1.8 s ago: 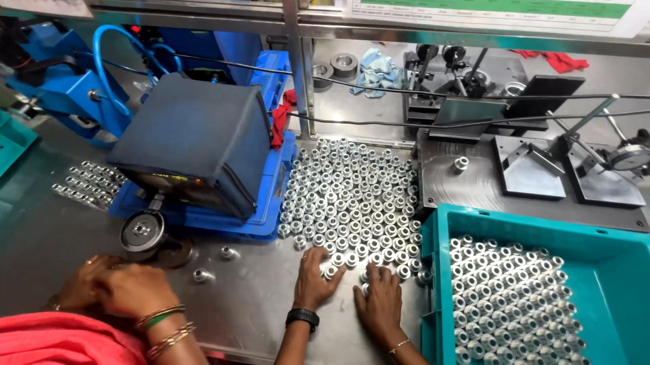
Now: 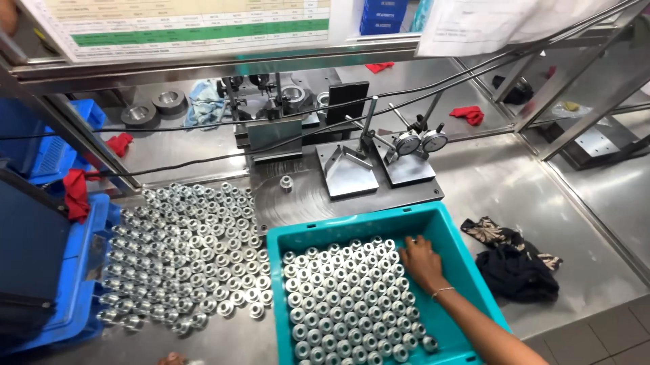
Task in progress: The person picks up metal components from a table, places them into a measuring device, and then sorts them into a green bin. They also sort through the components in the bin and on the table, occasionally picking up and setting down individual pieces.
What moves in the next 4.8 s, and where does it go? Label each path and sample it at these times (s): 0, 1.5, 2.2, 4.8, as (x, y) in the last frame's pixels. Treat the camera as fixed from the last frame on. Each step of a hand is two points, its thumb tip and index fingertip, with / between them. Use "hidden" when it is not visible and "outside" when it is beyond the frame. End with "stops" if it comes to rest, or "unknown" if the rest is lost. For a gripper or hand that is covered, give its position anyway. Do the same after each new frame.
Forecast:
handful of silver metal bushings: (404, 249) (405, 272) hidden hidden
handful of silver metal bushings: hidden outside (197, 360) (421, 302)
right hand: (402, 250)/(409, 241) (407, 256)/(412, 255) outside (424, 303)/(422, 288)

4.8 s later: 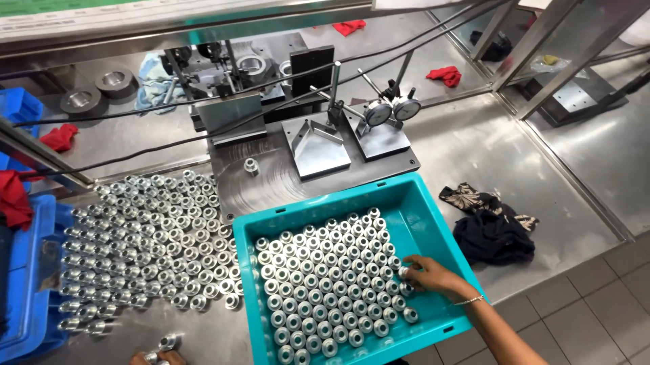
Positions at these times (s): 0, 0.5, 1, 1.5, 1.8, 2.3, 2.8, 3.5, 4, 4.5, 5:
handful of silver metal bushings: (404, 273) (408, 287) hidden hidden hidden hidden hidden hidden hidden hidden hidden
handful of silver metal bushings: hidden hidden (251, 309) (411, 262) (381, 248) hidden hidden hidden hidden hidden hidden
handful of silver metal bushings: hidden hidden hidden hidden hidden hidden hidden hidden hidden (86, 327) (102, 302)
right hand: (407, 274)/(405, 259) (420, 300)/(413, 282) (403, 278)/(388, 266) (420, 259)/(404, 247) (424, 286)/(413, 269) (422, 303)/(416, 282) (434, 303)/(420, 279) (465, 296)/(449, 271) (423, 268)/(425, 268) outside/(142, 327) (155, 319)/(154, 296)

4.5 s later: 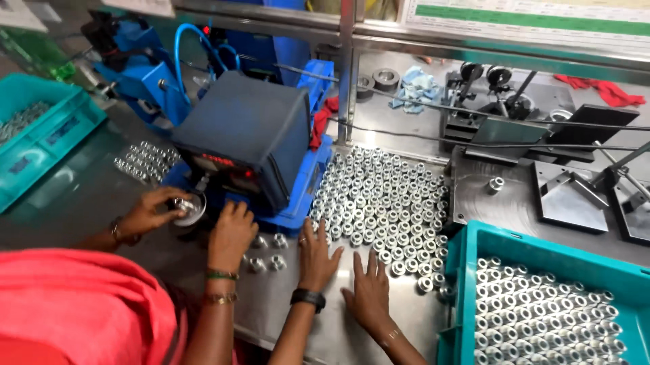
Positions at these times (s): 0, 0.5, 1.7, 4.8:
handful of silver metal bushings: (382, 254) (382, 254) (365, 291) outside
handful of silver metal bushings: (323, 232) (324, 222) (344, 294) hidden
left hand: (340, 245)/(316, 216) (339, 232)/(326, 221) (335, 303)/(327, 287) unknown
right hand: (341, 296)/(353, 256) (357, 256)/(366, 240) (358, 301)/(360, 283) (600, 360)/outside

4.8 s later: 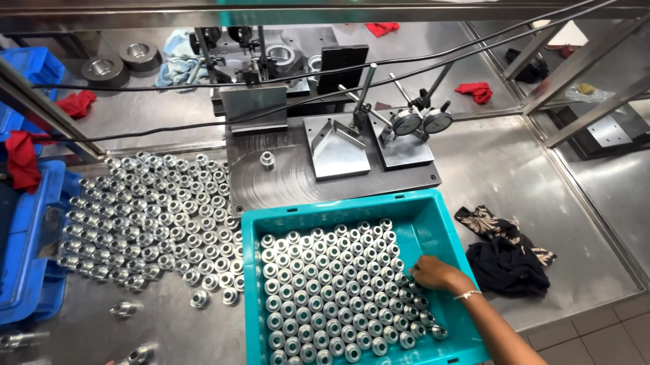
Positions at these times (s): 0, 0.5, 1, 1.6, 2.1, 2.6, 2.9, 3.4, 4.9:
handful of silver metal bushings: (412, 279) (410, 264) hidden hidden hidden hidden hidden hidden hidden
handful of silver metal bushings: hidden hidden (167, 363) (202, 355) (176, 352) (380, 267) (406, 229) (406, 249) (422, 294)
pair of silver metal bushings: hidden hidden hidden (115, 288) (153, 335) (156, 331) (162, 330) (157, 333) (156, 330)
right hand: (411, 270)/(419, 275) (405, 264)/(403, 253) outside/(155, 342) outside/(186, 344) outside/(168, 346) (370, 278)/(367, 262) (402, 237)/(402, 222) (407, 244)/(411, 218) (430, 286)/(433, 292)

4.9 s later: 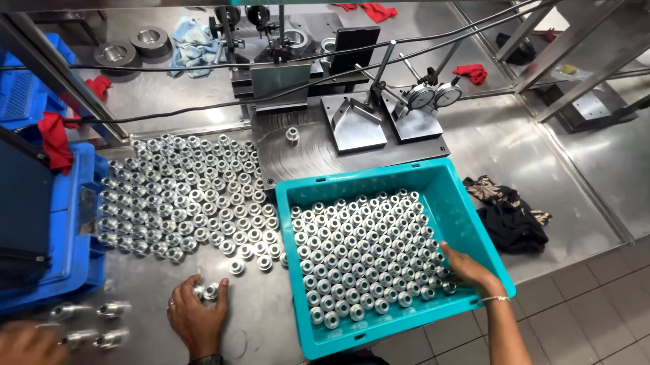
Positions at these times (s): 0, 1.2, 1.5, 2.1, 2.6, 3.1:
handful of silver metal bushings: hidden (74, 337) (55, 339) (200, 304) (211, 334) (443, 207)
cluster of silver metal bushings: (96, 324) (96, 324) (127, 318) (191, 305) (173, 315) (159, 324)
left hand: (225, 283)/(195, 280) outside outside outside outside (134, 342)/(127, 326)
right hand: (447, 243)/(447, 251) outside/(46, 322) (69, 364)/(31, 316) (212, 319)/(189, 309) (199, 327)/(198, 319) (436, 222)/(432, 210)

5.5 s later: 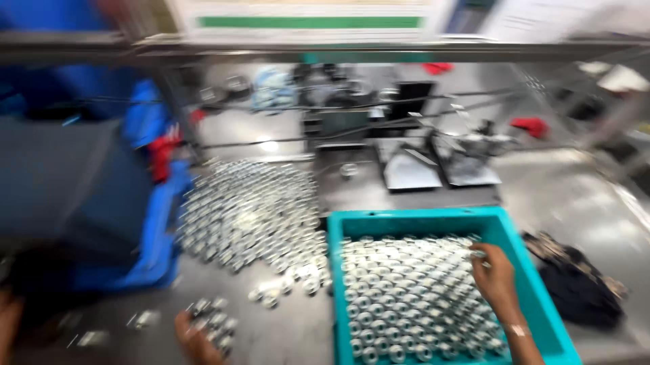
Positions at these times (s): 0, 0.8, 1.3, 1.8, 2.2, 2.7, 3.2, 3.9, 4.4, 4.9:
handful of silver metal bushings: hidden (236, 344) (250, 337) (491, 304) (488, 284) (489, 294) (492, 288) hidden hidden hidden
left hand: (16, 278)/(23, 264) (115, 335)/(119, 333) (13, 301)/(12, 293) (206, 307)/(207, 291) (392, 247)/(395, 242) (380, 243)/(386, 243) (368, 233)/(373, 233) (362, 234)/(365, 233) (235, 296)/(243, 284) (143, 311)/(151, 298)
right hand: (466, 260)/(464, 246) (230, 360)/(232, 334) (261, 346)/(257, 324) (476, 314)/(476, 298) (496, 294)/(495, 289) (496, 310)/(487, 288) (498, 302)/(494, 291) (370, 334)/(374, 308) (366, 344)/(363, 314) outside/(191, 348)

